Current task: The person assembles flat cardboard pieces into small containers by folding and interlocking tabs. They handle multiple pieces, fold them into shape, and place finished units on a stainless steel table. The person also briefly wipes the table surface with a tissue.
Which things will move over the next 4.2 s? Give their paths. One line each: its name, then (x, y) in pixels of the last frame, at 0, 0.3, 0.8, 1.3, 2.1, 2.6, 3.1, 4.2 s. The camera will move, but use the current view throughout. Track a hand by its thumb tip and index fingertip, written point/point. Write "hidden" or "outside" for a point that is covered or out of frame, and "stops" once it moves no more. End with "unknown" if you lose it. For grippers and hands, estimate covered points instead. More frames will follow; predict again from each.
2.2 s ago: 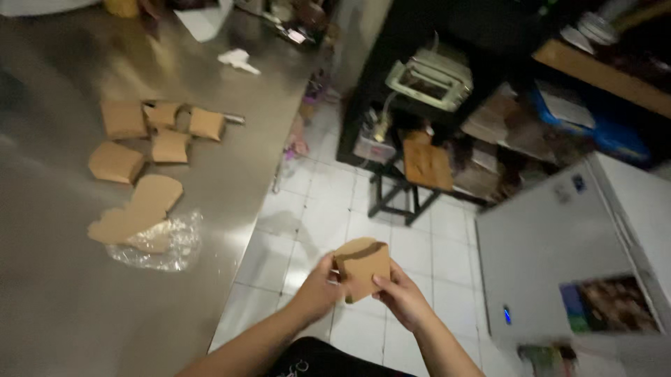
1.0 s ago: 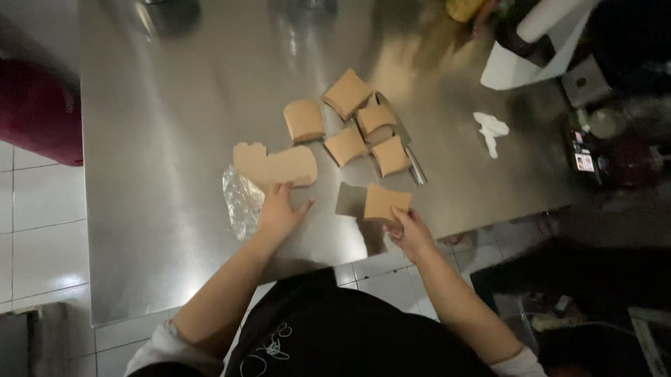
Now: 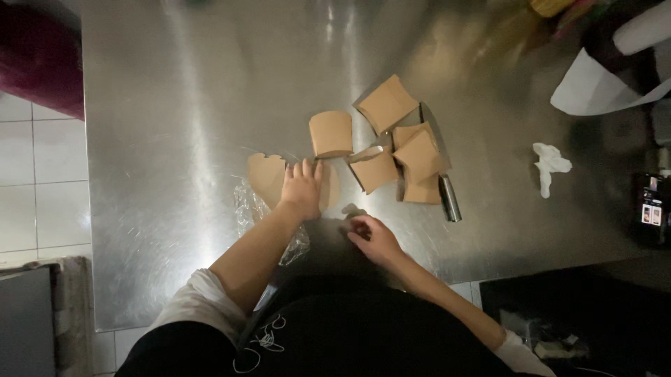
folded kraft cardboard container: (331, 134) (331, 134) (331, 134) (331, 134) (328, 128) (352, 169) (354, 194) (354, 194)
folded kraft cardboard container: (387, 104) (387, 104) (387, 104) (387, 104) (380, 105) (506, 193) (499, 203) hidden
crumpled white tissue: (549, 164) (549, 164) (549, 164) (549, 164) (549, 164) (549, 164) (549, 164) (396, 53)
die-cut kraft cardboard blank: (290, 183) (292, 188) (295, 193) (294, 193) (275, 191) stops
left hand: (317, 211)/(317, 160) (321, 218)/(323, 169) (318, 220)/(326, 175) (319, 209)/(324, 173) (336, 141)/(310, 112) (352, 175)/(344, 151) (323, 196)/(303, 162) (355, 130)/(327, 119)
right hand: (348, 234)/(351, 218) (343, 231)/(345, 215) (330, 225)/(335, 199) (326, 211)/(335, 198) (371, 115)/(392, 100) (515, 184)/(507, 191) (512, 185)/(545, 170) (407, 65)/(393, 54)

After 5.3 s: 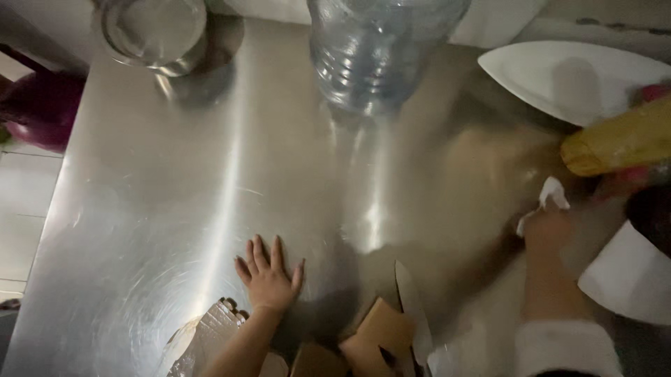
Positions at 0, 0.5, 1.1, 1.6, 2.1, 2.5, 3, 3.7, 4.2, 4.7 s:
crumpled white tissue: (547, 199) (269, 179) (331, 147) (331, 158) (269, 131) (391, 158) stops
large clear plastic water jug: (380, 47) (380, 47) (380, 47) (380, 47) (380, 47) (380, 47) (385, 4) (389, 11) stops
left hand: (300, 260)/(274, 233) (292, 266)/(244, 251) (295, 262)/(249, 244) (300, 263)/(252, 245) (299, 264)/(249, 246) (305, 263)/(256, 244) (307, 264)/(259, 243) stops
right hand: (539, 213)/(548, 210) (275, 195)/(275, 198) (347, 160)/(330, 148) (338, 162)/(338, 154) (286, 144)/(270, 134) (410, 148)/(416, 138) (409, 20)/(426, 21) (407, 45)/(434, 47) (400, 54)/(430, 53) (403, 65)/(428, 65)

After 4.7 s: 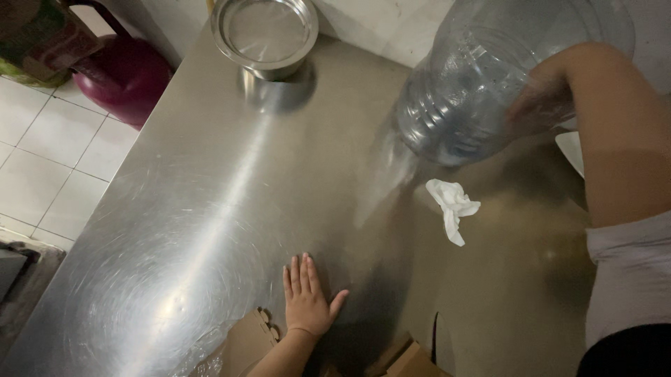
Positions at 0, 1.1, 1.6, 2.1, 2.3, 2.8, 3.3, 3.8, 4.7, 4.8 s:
steel kitchen knife: (440, 339) (440, 339) (440, 339) (440, 339) (440, 339) (440, 339) (440, 339) (440, 339) outside outside
die-cut kraft cardboard blank: (250, 339) (250, 339) (250, 339) (250, 339) (250, 339) (250, 339) (250, 339) (267, 337) (267, 331) (265, 332)
large clear plastic water jug: (505, 75) (439, 165) stops
left hand: (345, 290)/(305, 257) (334, 271)/(301, 240) (219, 311)/(222, 339) outside/(196, 375) outside outside outside outside/(309, 354) outside/(314, 361) outside/(312, 362)
right hand: (497, 122)/(515, 126) (533, 305)/(525, 288) outside outside outside outside outside outside/(311, 363) outside/(390, 352) outside/(395, 343)

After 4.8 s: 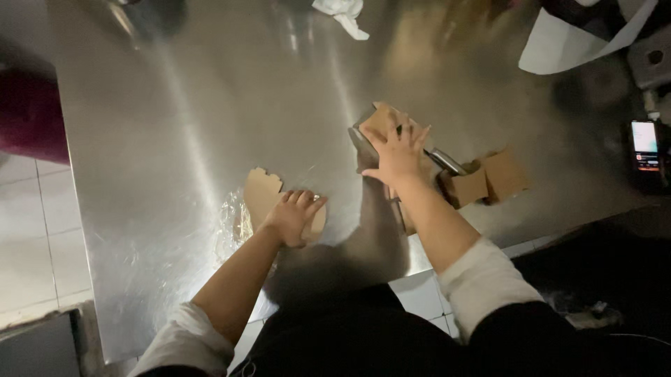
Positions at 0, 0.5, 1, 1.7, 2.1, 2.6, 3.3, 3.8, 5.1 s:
folded kraft cardboard container: (411, 141) (474, 144) (479, 140) stops
folded kraft cardboard container: (413, 183) (443, 185) (456, 175) stops
folded kraft cardboard container: (404, 217) (431, 222) stops
folded kraft cardboard container: (382, 120) (449, 123) (462, 114) stops
folded kraft cardboard container: (465, 187) (505, 199) (495, 203) stops
die-cut kraft cardboard blank: (280, 206) (280, 204) (299, 183) (347, 239) (404, 267) (382, 197) (348, 217) (368, 201) (445, 182)
left hand: (310, 239)/(323, 195) (313, 238)/(321, 191) (334, 193)/(274, 134) (322, 242)/(328, 235) (331, 243)/(364, 235) (372, 196)/(370, 215) (315, 202)/(319, 208) (346, 192)/(349, 197) (429, 168)/(430, 169)
right hand: (364, 178)/(364, 133) (432, 152)/(438, 125) (353, 222)/(356, 163) (360, 233)/(356, 224) (397, 248)/(385, 242) (435, 200)/(449, 165) (350, 230)/(373, 185) (447, 197)/(462, 172) (582, 159)/(619, 141)

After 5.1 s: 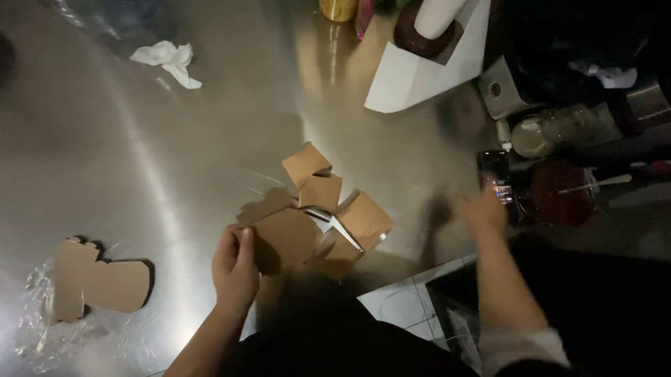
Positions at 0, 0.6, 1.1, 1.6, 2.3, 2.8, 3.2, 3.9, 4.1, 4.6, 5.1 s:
die-cut kraft cardboard blank: (281, 241) (191, 256) (76, 293) (94, 294) (101, 306) (72, 313) (87, 308) (78, 351) (84, 363) (87, 286) (105, 312)
left hand: (248, 233)/(255, 232) (148, 252)/(160, 246) (42, 320)/(5, 286) (31, 319)/(54, 302) (38, 315)/(47, 283) (21, 372)/outside (44, 355)/(23, 315) (94, 327)/(104, 315) (94, 318)/(104, 301) (46, 315)/(78, 295) (74, 345)/(67, 282)
right hand: (449, 196)/(482, 175) (193, 281)/(197, 255) (90, 303)/(94, 279) (113, 307)/(109, 282) (118, 297)/(115, 274) (117, 291)/(105, 271) (103, 321)/(93, 305) (66, 335)/(67, 299) (60, 340)/(49, 327) (102, 292)/(110, 282) (92, 314)/(94, 292)

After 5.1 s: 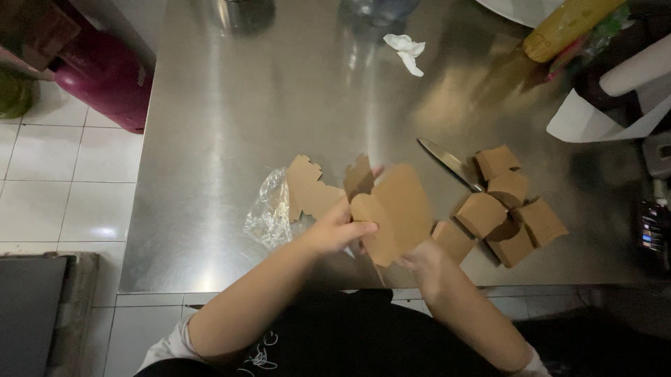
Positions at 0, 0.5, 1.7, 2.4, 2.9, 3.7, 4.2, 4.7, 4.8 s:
die-cut kraft cardboard blank: (390, 212) (348, 180) (394, 209) (362, 175) (366, 195) (392, 195) (431, 205) (437, 181) (440, 182)
left hand: (371, 227)/(371, 180) (351, 200)/(358, 203) (385, 213)/(400, 200) (358, 195)/(365, 181) (349, 187)/(354, 194) (366, 174)/(354, 144) (399, 184)/(401, 180) (432, 185)/(421, 185) (436, 191)/(431, 177)
right hand: (377, 211)/(366, 197) (380, 224)/(372, 206) (395, 211)/(395, 188) (392, 218)/(388, 189) (389, 188)/(379, 191) (416, 179)/(420, 189) (438, 171)/(426, 169) (444, 161)/(446, 153) (443, 160)/(445, 151)

